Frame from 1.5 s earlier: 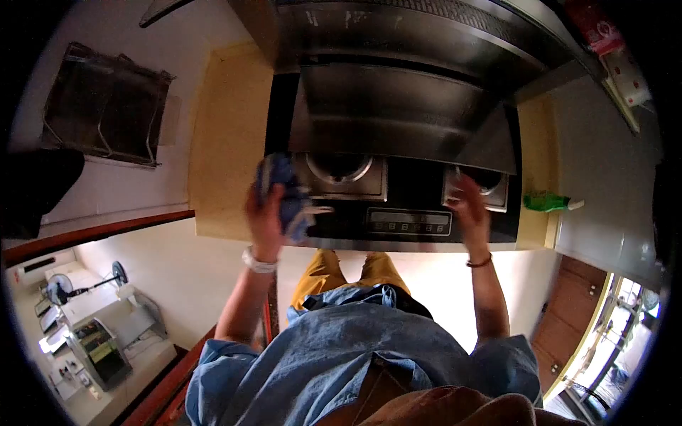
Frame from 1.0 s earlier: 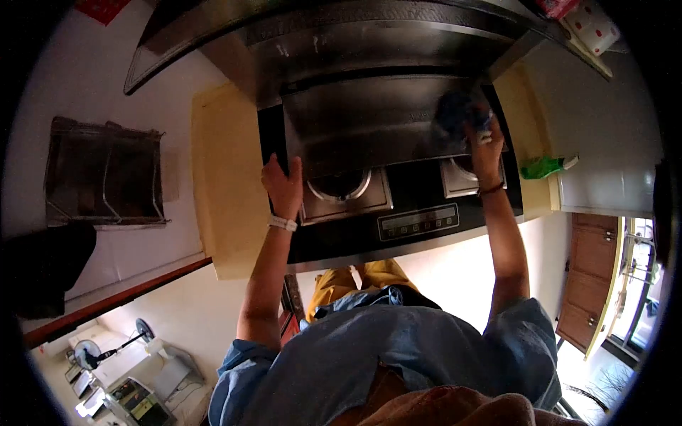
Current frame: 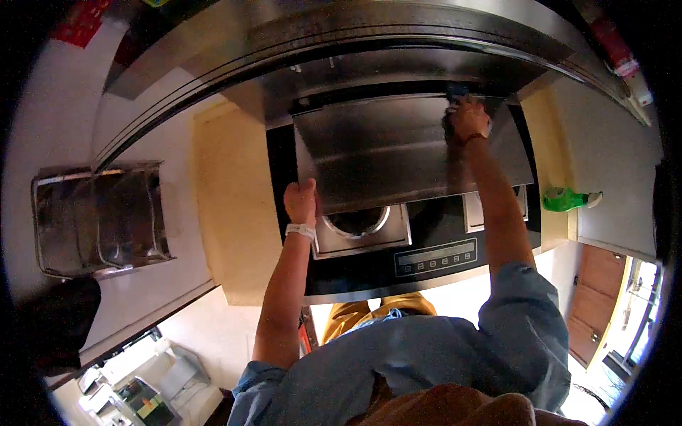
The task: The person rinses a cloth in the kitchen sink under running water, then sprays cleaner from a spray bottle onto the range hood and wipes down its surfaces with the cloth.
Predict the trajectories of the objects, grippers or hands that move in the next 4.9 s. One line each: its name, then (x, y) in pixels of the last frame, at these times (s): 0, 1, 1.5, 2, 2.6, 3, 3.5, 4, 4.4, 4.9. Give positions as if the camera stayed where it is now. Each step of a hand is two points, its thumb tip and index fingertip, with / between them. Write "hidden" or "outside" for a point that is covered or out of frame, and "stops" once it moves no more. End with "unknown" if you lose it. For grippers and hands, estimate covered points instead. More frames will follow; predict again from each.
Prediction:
blue cleaning cloth: (460, 99) (343, 107) (358, 107) (304, 147) (337, 173) (483, 150) (532, 177) (522, 161) (529, 161) (475, 161)
right hand: (443, 113)/(451, 102) (353, 122)/(352, 111) (375, 116)/(377, 104) (314, 149)/(320, 132) (352, 195)/(350, 181) (472, 178)/(474, 155) (524, 190)/(526, 181) (526, 181)/(528, 180) (532, 177)/(534, 175) (466, 179)/(468, 175)

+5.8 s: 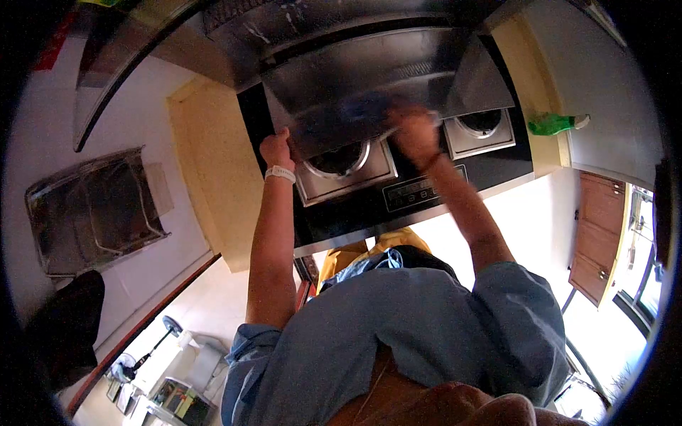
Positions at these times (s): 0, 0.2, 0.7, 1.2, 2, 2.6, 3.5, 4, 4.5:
blue cleaning cloth: (378, 109) (462, 89) (451, 64) (385, 91) (421, 44) (295, 77) (290, 128) (280, 131) (274, 94)
left hand: (285, 126)/(288, 136) (284, 126)/(288, 135) (284, 125)/(288, 135) (283, 126)/(287, 137) (279, 126)/(284, 135) (266, 131)/(289, 133) (258, 141)/(281, 131) (279, 147)/(290, 138) (282, 145)/(291, 135)
right hand: (400, 128)/(393, 119) (449, 110)/(446, 101) (439, 76)/(439, 70) (399, 99)/(394, 89) (417, 63)/(414, 52) (311, 94)/(303, 88) (308, 128)/(297, 122) (294, 136)/(284, 130) (290, 106)/(284, 100)

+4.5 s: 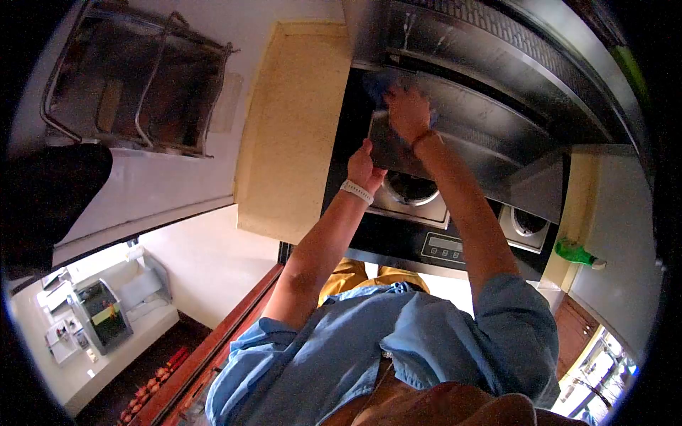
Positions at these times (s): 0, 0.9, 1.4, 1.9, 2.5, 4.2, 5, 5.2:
blue cleaning cloth: (386, 88) (500, 114) (457, 86) (541, 130) (554, 184) (505, 57) (466, 45) (455, 42)
left hand: (364, 140)/(378, 136) (374, 140)/(378, 138) (368, 137)/(373, 137) (361, 140)/(364, 137) (369, 139)/(374, 136) (313, 143)/(307, 140) stops
right hand: (394, 109)/(391, 100) (500, 120)/(505, 110) (461, 103)/(463, 92) (541, 138)/(547, 132) (551, 188)/(555, 188) (494, 39)/(500, 33) (555, 96)/(564, 89) (554, 97)/(564, 96)

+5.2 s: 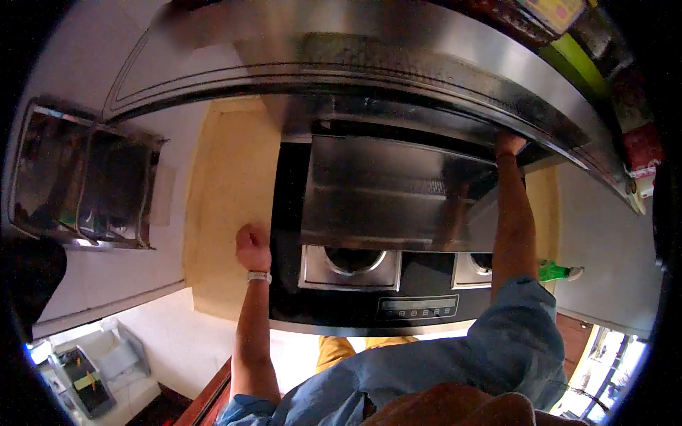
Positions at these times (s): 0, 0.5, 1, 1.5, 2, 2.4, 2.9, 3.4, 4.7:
blue cleaning cloth: (384, 102) (357, 102) (441, 123) (351, 108) (331, 103) (341, 97) (478, 128) (513, 144) (424, 122)
right hand: (495, 127)/(506, 123) (341, 96)/(356, 86) (443, 128)/(443, 116) (351, 120)/(358, 115) (321, 115)/(329, 107) (371, 82)/(377, 66) (495, 117)/(504, 109) (508, 138)/(517, 131) (418, 130)/(420, 121)

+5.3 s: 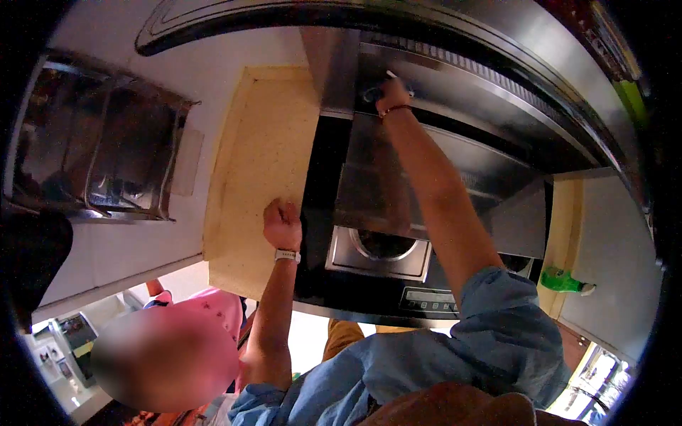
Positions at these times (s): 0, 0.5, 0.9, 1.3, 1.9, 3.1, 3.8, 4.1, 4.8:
blue cleaning cloth: (378, 92) (369, 92) (445, 110) (578, 274) (512, 411) (539, 357) (538, 359) (549, 329) (490, 142)
left hand: (288, 202)/(281, 201) (290, 203)/(282, 200) (287, 203)/(283, 205) (285, 202)/(278, 193) (532, 412)/(532, 397) (551, 348)/(557, 330) (533, 349)/(540, 351) (526, 324)/(523, 310) (498, 128)/(491, 119)
right hand: (375, 96)/(377, 85) (371, 76)/(370, 67) (469, 107)/(468, 102) (588, 295)/(594, 283) (535, 404)/(536, 399) (564, 357)/(558, 350) (578, 342)/(580, 339) (584, 326)/(588, 314) (522, 305)/(525, 300)

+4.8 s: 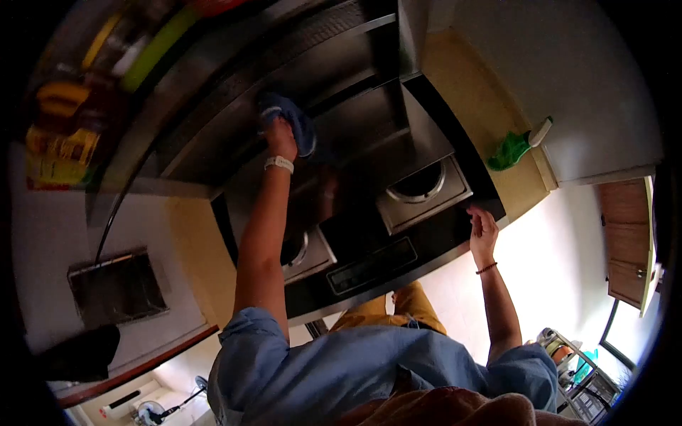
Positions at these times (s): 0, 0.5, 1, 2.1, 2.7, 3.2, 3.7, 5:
blue cleaning cloth: (289, 120) (349, 60) (352, 58) (368, 69) (330, 77) (284, 101) (249, 122) (285, 107)
left hand: (275, 110)/(277, 104) (353, 56)/(349, 40) (359, 64)/(352, 50) (380, 70)/(380, 64) (310, 87)/(305, 74) (279, 108)/(270, 94) (218, 137)/(228, 122) (239, 98)/(254, 90)

